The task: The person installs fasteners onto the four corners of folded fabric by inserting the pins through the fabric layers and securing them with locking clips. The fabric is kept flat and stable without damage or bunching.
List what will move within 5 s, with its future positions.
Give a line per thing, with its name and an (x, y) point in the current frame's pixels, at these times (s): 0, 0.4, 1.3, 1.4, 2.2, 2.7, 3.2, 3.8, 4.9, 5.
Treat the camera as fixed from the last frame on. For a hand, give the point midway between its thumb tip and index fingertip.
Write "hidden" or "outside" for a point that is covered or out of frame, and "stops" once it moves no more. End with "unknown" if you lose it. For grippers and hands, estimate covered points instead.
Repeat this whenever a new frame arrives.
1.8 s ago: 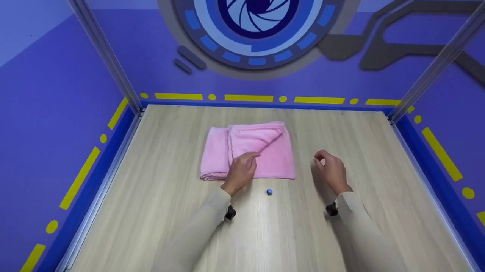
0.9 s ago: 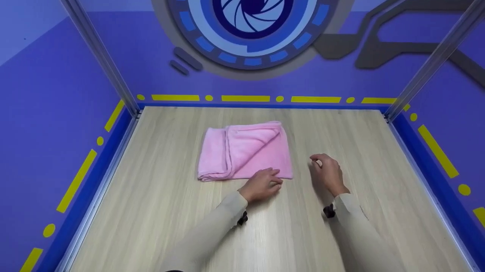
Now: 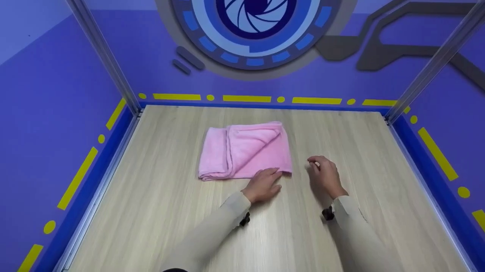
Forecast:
left hand: (283, 181) (286, 175) (281, 168) (281, 168) (280, 169) (280, 169) stops
right hand: (312, 165) (304, 162) (292, 161) (291, 159) (286, 160) (283, 162) stops

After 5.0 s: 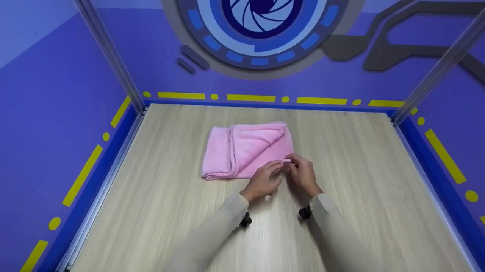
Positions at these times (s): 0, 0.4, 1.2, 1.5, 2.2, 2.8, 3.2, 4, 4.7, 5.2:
left hand: (284, 174) (278, 189) (280, 179) (278, 164) stops

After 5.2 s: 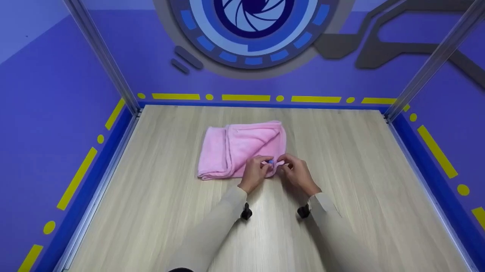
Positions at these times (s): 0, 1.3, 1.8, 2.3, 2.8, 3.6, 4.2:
small blue round fastener: (271, 162) (275, 162) (280, 167) stops
left hand: (274, 164) (277, 164) (275, 165) (252, 149) (234, 132) (236, 136) (252, 134)
right hand: (282, 166) (282, 165) (285, 171) (289, 175) (303, 157) (315, 157) (315, 157)

